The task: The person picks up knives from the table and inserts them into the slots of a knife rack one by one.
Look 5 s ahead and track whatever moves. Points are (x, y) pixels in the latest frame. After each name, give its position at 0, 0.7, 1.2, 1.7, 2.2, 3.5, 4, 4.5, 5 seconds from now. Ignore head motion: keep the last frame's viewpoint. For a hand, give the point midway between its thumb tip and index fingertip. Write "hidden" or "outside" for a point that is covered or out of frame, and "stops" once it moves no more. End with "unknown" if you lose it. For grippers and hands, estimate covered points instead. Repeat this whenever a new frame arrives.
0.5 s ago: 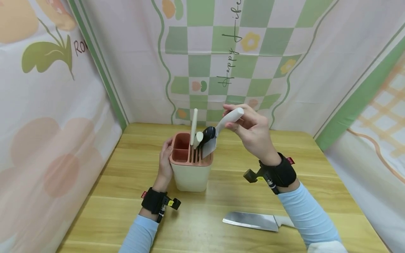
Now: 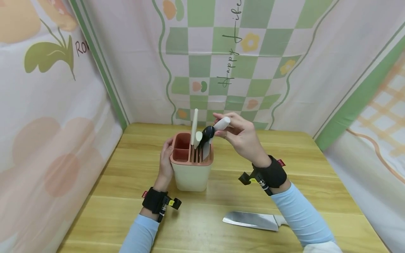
steel santoku knife with white handle: (269, 221) (269, 221) (269, 221) (269, 221) (269, 221) (270, 220) (273, 214) (272, 200) (276, 201)

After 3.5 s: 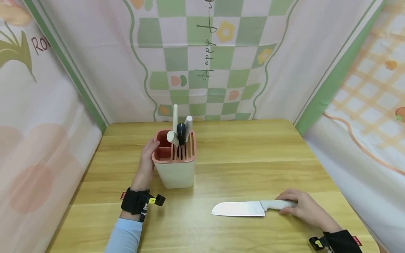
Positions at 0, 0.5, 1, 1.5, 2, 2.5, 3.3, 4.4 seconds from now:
steel santoku knife with white handle: (256, 209) (258, 202) (255, 190) (257, 191) (246, 170) (236, 158) (215, 125) (192, 130)
right hand: (286, 206) (293, 199) (295, 187) (297, 175) (287, 153) (282, 135) (268, 101) (213, 109)

